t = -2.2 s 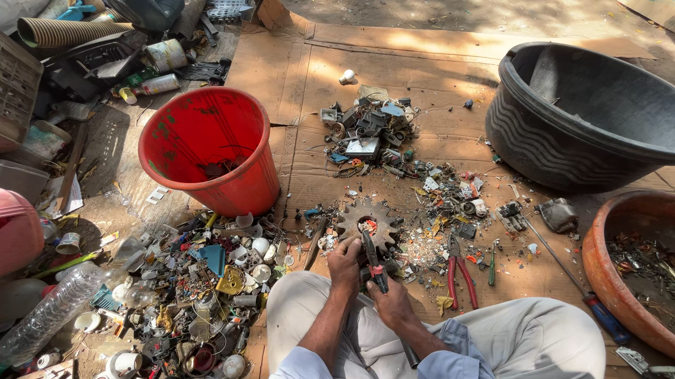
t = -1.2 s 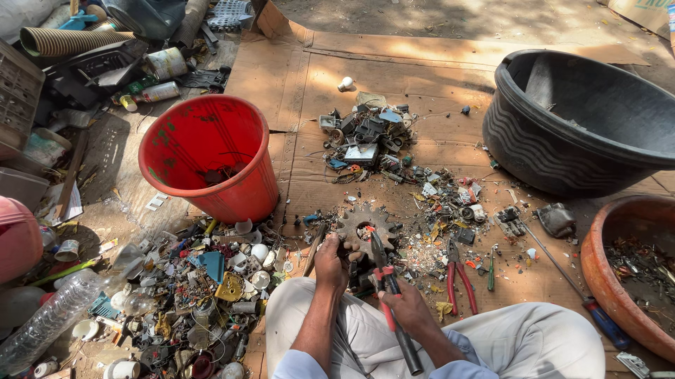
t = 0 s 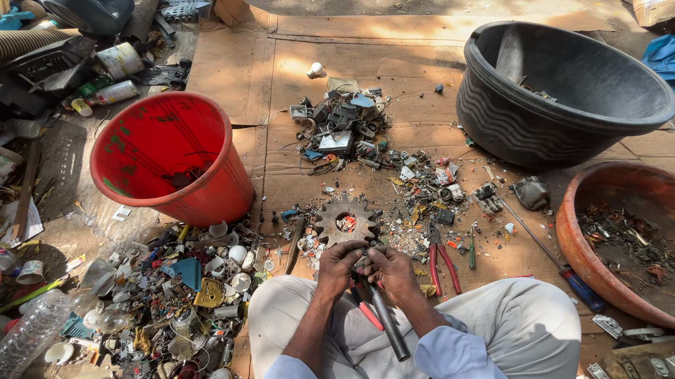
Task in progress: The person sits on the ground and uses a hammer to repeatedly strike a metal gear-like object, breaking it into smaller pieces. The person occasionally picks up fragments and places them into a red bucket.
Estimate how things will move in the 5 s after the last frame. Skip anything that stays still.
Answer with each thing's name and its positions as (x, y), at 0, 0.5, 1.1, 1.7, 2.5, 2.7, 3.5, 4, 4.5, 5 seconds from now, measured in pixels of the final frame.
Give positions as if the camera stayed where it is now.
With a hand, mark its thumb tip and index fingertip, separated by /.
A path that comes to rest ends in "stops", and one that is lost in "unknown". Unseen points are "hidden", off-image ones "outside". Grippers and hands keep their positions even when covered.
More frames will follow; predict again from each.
steel hammer with dark handle: (383, 312) (383, 308) (382, 308) (378, 306) (366, 255) (368, 258) (361, 247) (359, 248) stops
pliers with red and black grips: (366, 297) (360, 285) (374, 261) (423, 253) stops
small dark scrap component: (362, 260) (326, 243) (310, 233) (334, 235) (329, 237) (331, 237) hidden hidden hidden hidden
left hand: (361, 252)/(365, 244) (322, 238)/(318, 229) (311, 238)/(306, 228) (335, 237)/(330, 226) (322, 243)/(325, 231) (326, 247)/(327, 238) (333, 248)/(327, 241) (327, 248)/(327, 245) (330, 247)/(329, 243) (330, 246)/(327, 238)
right hand: (373, 251)/(369, 252) (371, 296)/(380, 275) (386, 266)/(389, 267) (367, 293)/(378, 295) (356, 258)/(367, 244) (357, 260)/(366, 251) (355, 254)/(364, 235) stops

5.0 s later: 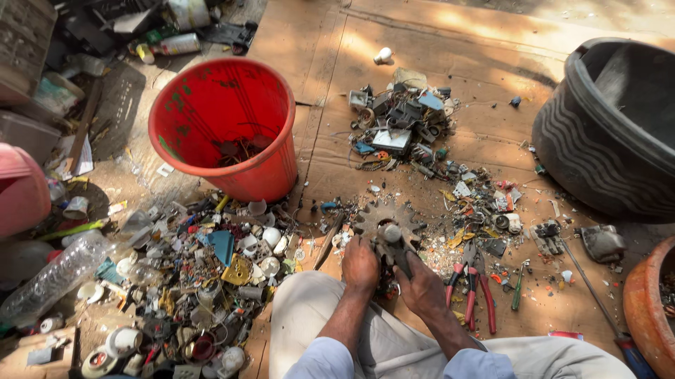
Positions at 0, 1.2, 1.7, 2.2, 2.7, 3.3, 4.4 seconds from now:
steel hammer with dark handle: (405, 268) (419, 282) (418, 283) (405, 275) (402, 276) (422, 288) (420, 278)
small dark scrap component: hidden (360, 230) (357, 242) (361, 242) (363, 243) (366, 245) hidden
left hand: (368, 247)/(366, 238) (368, 233)/(363, 230) (360, 240)/(353, 240) (363, 241)/(355, 243) (362, 241)/(354, 244) (370, 241)/(364, 238) (378, 231)/(378, 229)
right hand: (396, 268)/(406, 250) (405, 269)/(407, 269) (409, 265)/(407, 265) (395, 273)/(405, 254) (393, 278)/(406, 258) (411, 266)/(410, 272) (560, 228)/(554, 219)

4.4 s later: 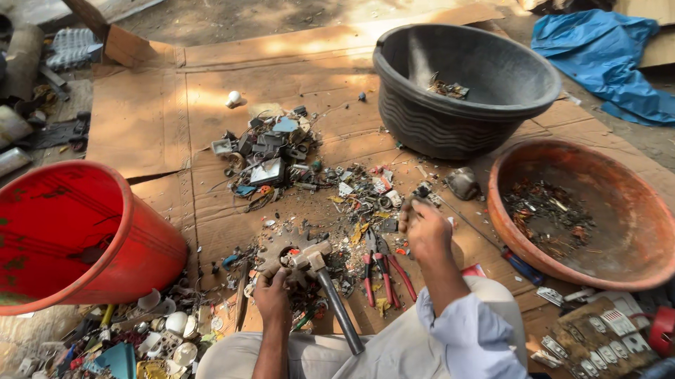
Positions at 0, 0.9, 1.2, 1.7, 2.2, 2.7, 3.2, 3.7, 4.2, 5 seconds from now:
steel hammer with dark handle: (330, 293) (330, 293) (330, 293) (330, 293) (334, 300) (321, 287) (321, 288) (321, 290) (315, 294) (303, 287)
small whitish plastic part: hidden hidden hidden (300, 273) (281, 277) (288, 274) (288, 275) (291, 274) (286, 277) hidden
left hand: (282, 270)/(281, 268) (281, 269)/(281, 269) (281, 266)/(282, 265) (290, 286)/(291, 281) (278, 282)/(282, 289) (282, 281)/(283, 282) (284, 283)/(282, 289) (286, 283)/(283, 287) (285, 284)/(286, 287) (285, 285)/(281, 292)
right hand: (418, 203)/(412, 197) (375, 182)/(375, 177) (370, 174)/(372, 172) (322, 269)/(323, 261) (322, 284)/(324, 294) (310, 295)/(316, 283) (313, 298)/(323, 280) (313, 301)/(322, 282) (322, 295)/(322, 273) (295, 293)/(297, 270)

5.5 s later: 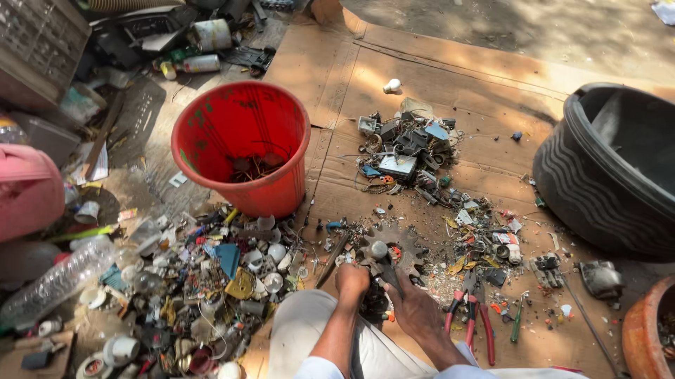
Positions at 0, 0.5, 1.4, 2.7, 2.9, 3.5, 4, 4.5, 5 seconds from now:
steel hammer with dark handle: (392, 280) (520, 289) (482, 300) (427, 321) stops
small whitish plastic part: hidden hidden hidden (410, 282) (413, 282) (417, 284) (416, 286) (424, 288) (399, 271)
left hand: (365, 259)/(360, 261) (380, 252)/(378, 253) (406, 297)/(401, 295) (414, 288)/(415, 284) (415, 287)/(416, 281) (410, 276)/(420, 281) (409, 275)/(416, 285) (421, 290)/(420, 282) (410, 295)/(408, 291)
right hand: (391, 277)/(399, 259) (512, 294)/(504, 277) (473, 287)/(471, 285) (423, 291)/(423, 286) (423, 286)/(417, 294) (430, 283)/(421, 285) (427, 286)/(419, 286) (430, 283)/(425, 278) (429, 296)/(430, 297)

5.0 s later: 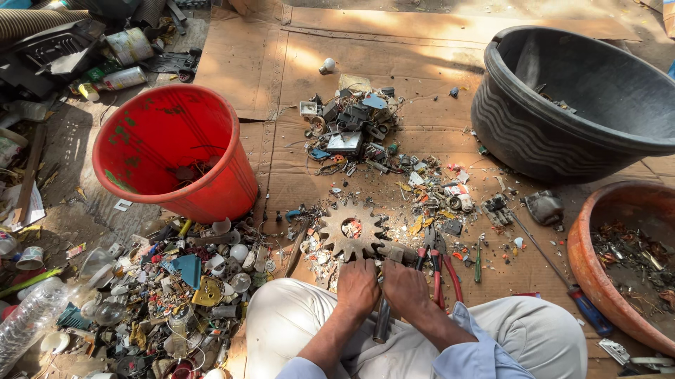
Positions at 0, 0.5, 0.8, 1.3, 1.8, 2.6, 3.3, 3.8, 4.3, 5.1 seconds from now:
small whitish plastic part: (356, 253) (332, 243) (319, 238) (336, 235) (336, 233) (338, 255) (346, 257) (241, 248) hidden hidden
left hand: (372, 274)/(370, 271) (358, 248)/(356, 247) (324, 235)/(330, 240) (338, 238)/(343, 234) (336, 234)/(340, 234) (352, 258)/(348, 260) (369, 263)/(354, 264) (264, 240)/(268, 244) (340, 230)/(328, 219) (346, 231)/(335, 223)
right hand: (388, 271)/(390, 271) (405, 244)/(400, 249) (386, 261)/(387, 262) (372, 267)/(377, 270) (438, 240)/(423, 236) (374, 292)/(371, 266) (368, 296)/(366, 283) (375, 283)/(374, 264) (408, 243)/(407, 237) (380, 194)/(377, 192)

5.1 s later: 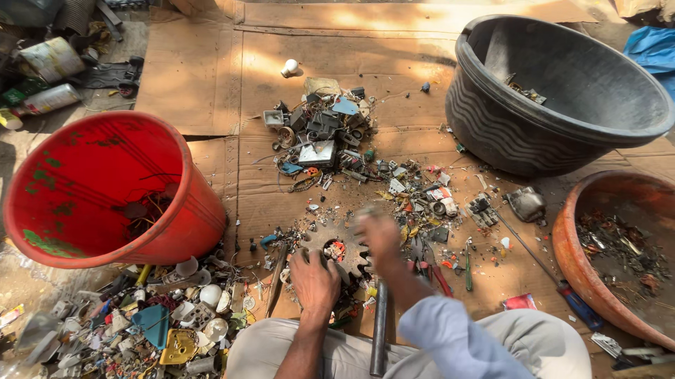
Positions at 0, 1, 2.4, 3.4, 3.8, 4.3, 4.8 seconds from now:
steel hammer with dark handle: (381, 316) (381, 316) (381, 316) (391, 311) (352, 298) stops
left hand: (329, 261)/(317, 253) (329, 255)/(319, 250) (293, 267)/(296, 264) (313, 276)/(312, 266) (314, 277)/(315, 271) (312, 277)/(313, 266) (313, 282)/(311, 270)
right hand: (364, 218)/(360, 215) (409, 214)/(407, 212) (336, 296)/(334, 285) (388, 301)/(384, 311) (348, 308)/(355, 289) stops

